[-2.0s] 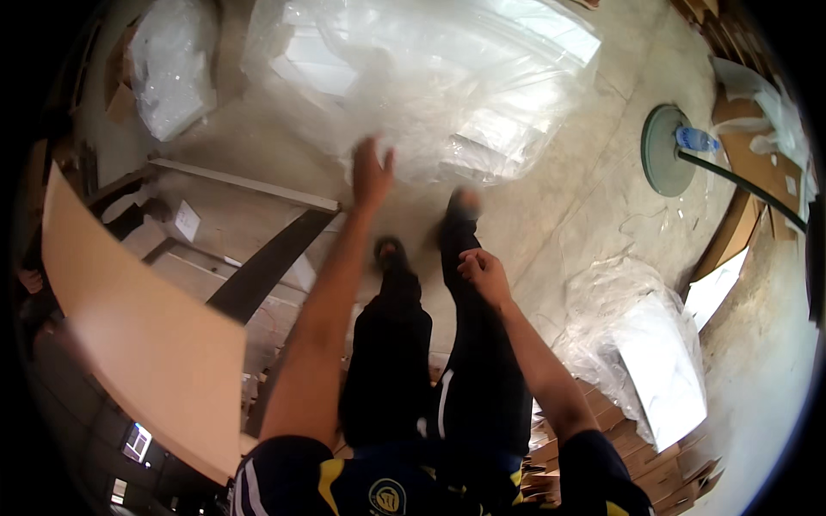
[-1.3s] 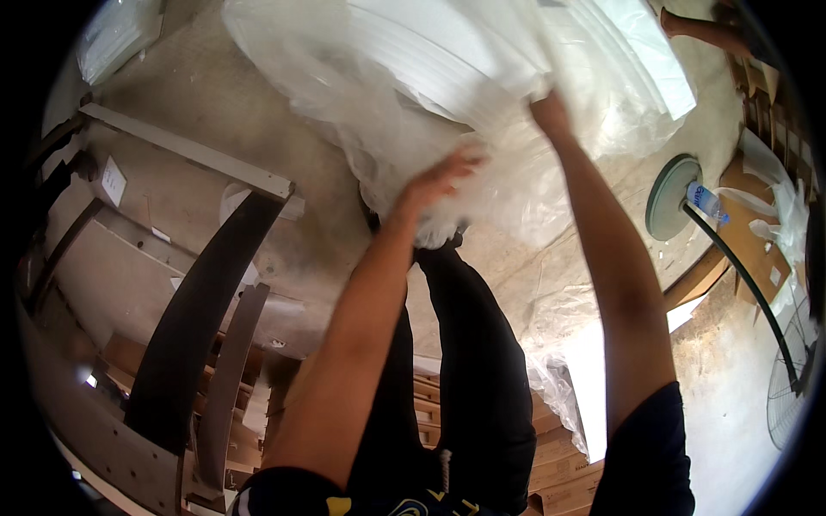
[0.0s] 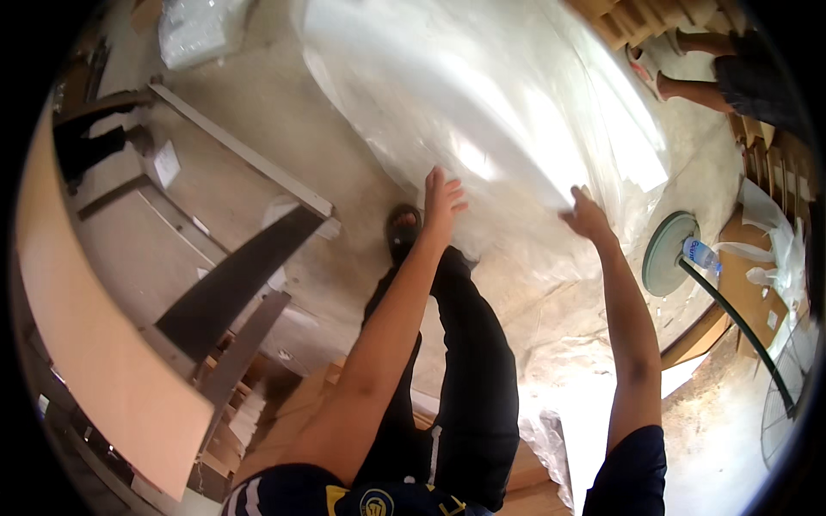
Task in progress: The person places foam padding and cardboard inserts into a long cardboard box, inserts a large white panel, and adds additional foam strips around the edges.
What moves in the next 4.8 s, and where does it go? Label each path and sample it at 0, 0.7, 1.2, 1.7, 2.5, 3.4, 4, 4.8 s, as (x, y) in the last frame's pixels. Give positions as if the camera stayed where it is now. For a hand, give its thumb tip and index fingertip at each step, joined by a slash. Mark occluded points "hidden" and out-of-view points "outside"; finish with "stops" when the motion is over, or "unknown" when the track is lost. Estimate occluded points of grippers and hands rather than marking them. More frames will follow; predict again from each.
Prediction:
long white foam strip: (452, 103) hidden hidden hidden (74, 394) (82, 427) stops
long white foam strip: (465, 93) hidden hidden hidden hidden (52, 381) (53, 375) (57, 388)
short white foam strip: hidden (138, 458) (138, 458) (138, 458) (138, 458) (139, 451) (159, 449) (179, 435)
left hand: (434, 165)/(433, 168) (248, 411)/(259, 111) unknown
right hand: (556, 207)/(567, 189) (553, 305)/(573, 265) unknown

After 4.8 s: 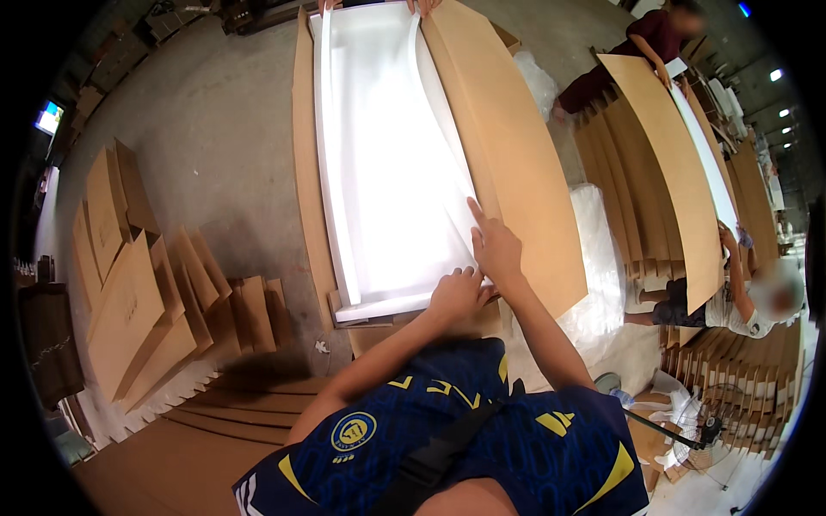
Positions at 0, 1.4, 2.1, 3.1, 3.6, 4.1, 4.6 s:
long white foam strip: (450, 148) (459, 128) (454, 127) hidden hidden hidden hidden
short white foam strip: (407, 304) (409, 293) (399, 279) hidden hidden hidden hidden
long cardboard box with foam lining: (426, 174) (426, 174) (444, 155) (399, 188) (433, 149) (370, 137) (315, 120)
long printed cardboard box: (126, 316) (126, 316) (126, 316) (126, 316) (126, 316) (136, 328) (146, 356)
left hand: (491, 292)/(478, 275) (474, 295)/(476, 273) (307, 252)/(278, 227) (290, 276)/(314, 262) (221, 320)/(232, 311) (184, 322)/(188, 318) (211, 344)/(214, 337)
right hand: (476, 232)/(471, 199) (484, 239)/(485, 209) (570, 290)/(579, 284) (482, 322)/(475, 310) (502, 301)/(507, 288) (420, 333)/(425, 320) (361, 313)/(367, 310)

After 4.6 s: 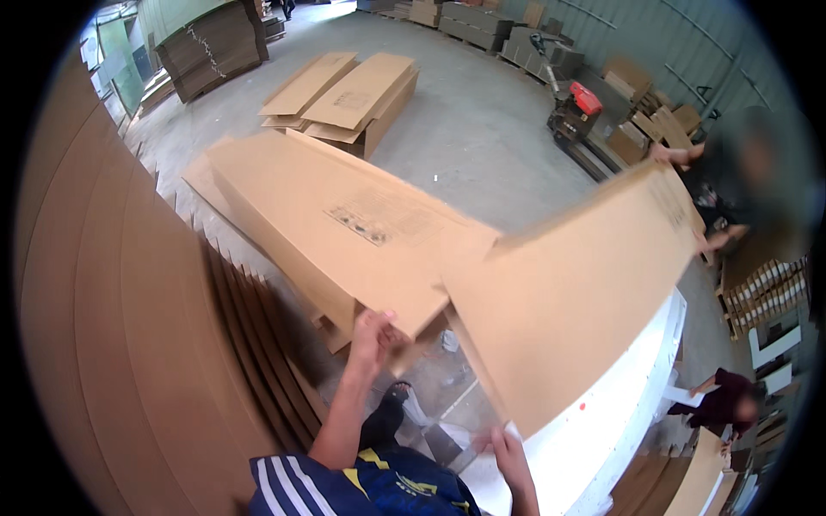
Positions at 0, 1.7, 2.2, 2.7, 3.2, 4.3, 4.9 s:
long cardboard box with foam lining: (581, 290) (457, 172) stops
long printed cardboard box: (342, 232) (613, 433) (622, 451) (628, 461) (662, 503) (602, 357) (576, 381)
left hand: (383, 307)/(388, 306) (414, 310)/(419, 283) (541, 365)/(555, 334) (530, 409)/(536, 386) (508, 386)/(526, 358) (390, 298)/(372, 307) (447, 370)/(445, 376)
right hand: (493, 432)/(483, 430) (601, 478)/(598, 462) (488, 478)/(491, 469) outside (395, 449)/(436, 427) (623, 489)/(648, 481) (595, 507)/(593, 502)

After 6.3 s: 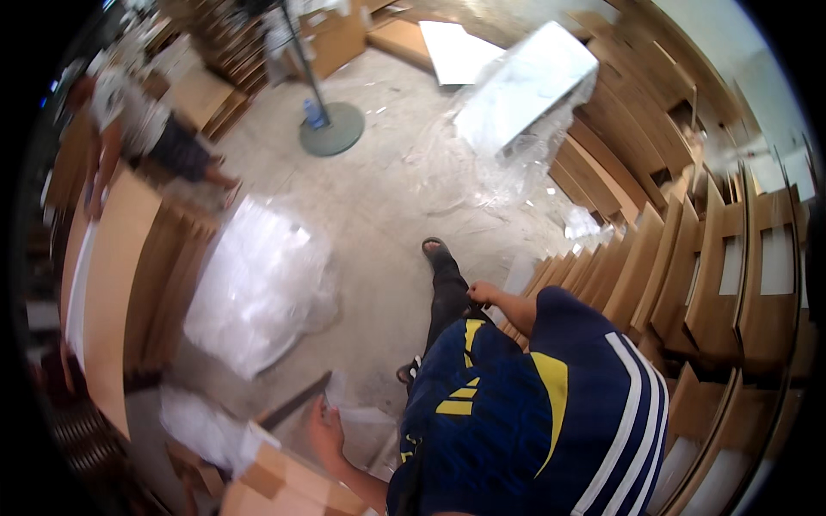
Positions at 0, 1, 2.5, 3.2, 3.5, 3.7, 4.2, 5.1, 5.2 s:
large white foam panel: (527, 88) (527, 88) (505, 77) (506, 96) (508, 109) (499, 86) (489, 80) (225, 178) (160, 211)
clear plastic wrap: (465, 168) (465, 168) (462, 116) (454, 38) (425, 89) (421, 66) (425, 57) hidden hidden
left hand: (328, 408)/(319, 400) (412, 162)/(409, 162) (540, 98)/(530, 92) outside (440, 34)/(434, 28) (423, 105)/(414, 102) (484, 259)/(481, 263) (371, 259)/(334, 282) (356, 271)/(323, 298)
right hand: (466, 293)/(470, 299) (526, 161)/(524, 159) (552, 74)/(558, 65) (550, 116)/(544, 88) (581, 115)/(579, 92) (564, 91)/(563, 70) (535, 58)/(534, 52) outside unknown

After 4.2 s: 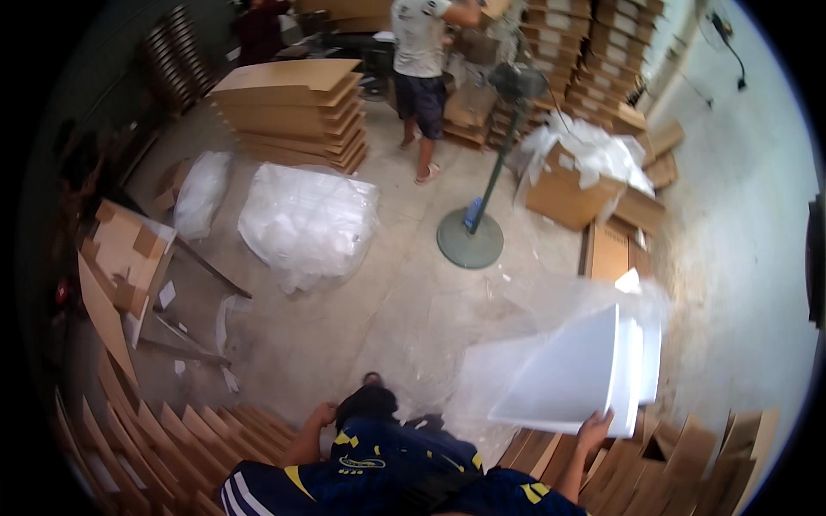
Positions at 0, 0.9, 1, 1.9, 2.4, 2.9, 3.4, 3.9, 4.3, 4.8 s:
large white foam panel: (561, 374) (243, 167) (229, 132) (173, 157) (172, 156) (136, 214) (107, 246) (107, 246) (114, 253) (106, 250)
folded cardboard corner insert: hidden (123, 275) (123, 275) (123, 275) (134, 279) (101, 280) (105, 288) (134, 240) (159, 201) (148, 218)
folded cardboard corner insert: hidden (120, 281) (120, 281) (120, 281) (130, 284) (100, 282) (105, 292) (130, 245) (153, 208) (142, 227)
left hand: (340, 413)/(339, 411) (282, 301)/(268, 277) (266, 290)/(253, 270) (154, 202)/(159, 208) (143, 285)/(136, 285) (108, 282)/(109, 284) (109, 289)/(110, 292) (140, 244)/(132, 242) (145, 290)/(135, 273) (135, 272)/(127, 262)
right hand: (596, 413)/(607, 408) (300, 12)/(311, 17) outside (226, 156)/(234, 148) (195, 144)/(211, 132) (153, 176)/(158, 173) (113, 233)/(112, 231) (140, 240)/(138, 236) (162, 204)/(163, 192) (149, 221)/(154, 214)

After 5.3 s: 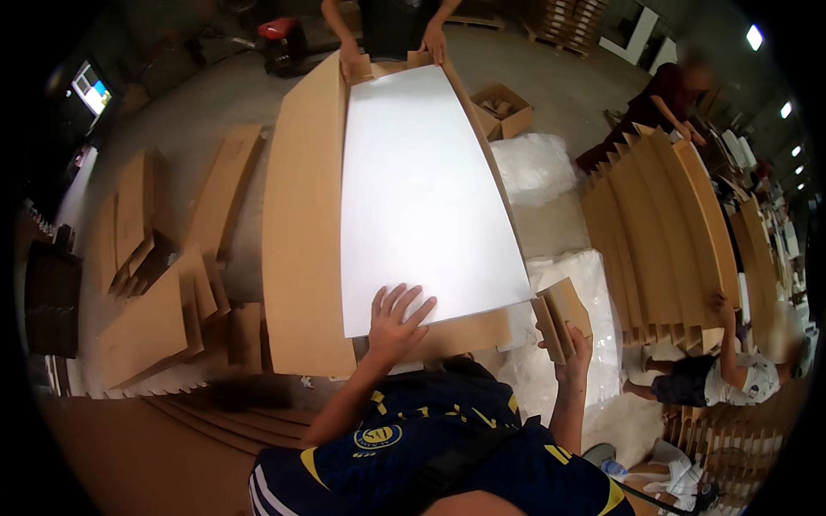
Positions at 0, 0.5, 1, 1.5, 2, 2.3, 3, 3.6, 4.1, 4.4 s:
large white foam panel: (423, 200) (414, 182) (425, 180) (414, 203) stops
folded cardboard corner insert: (567, 313) (529, 301) (545, 284) (508, 324) (479, 302) (470, 277) (513, 277) (506, 275) stops
folded cardboard corner insert: (554, 324) (522, 309) (536, 293) (500, 336) (469, 311) (438, 274) (385, 272) (372, 295) (426, 266) (415, 280)
left hand: (422, 324)/(432, 301) (389, 304)/(411, 275) (406, 290)/(419, 265) (415, 274)/(411, 254) (450, 339)/(458, 322) (419, 297)/(426, 294) (371, 286)/(375, 288) (352, 287)/(359, 296) (404, 262)/(367, 252) (387, 246)/(375, 244)
right hand: (570, 324)/(566, 304) (525, 314)/(524, 293) (540, 294)/(541, 274) (509, 334)/(501, 317) (488, 318)/(479, 296) (471, 278)/(468, 267) (511, 264)/(512, 259) (416, 295)/(409, 263) (450, 279)/(452, 269) (433, 292)/(434, 281)

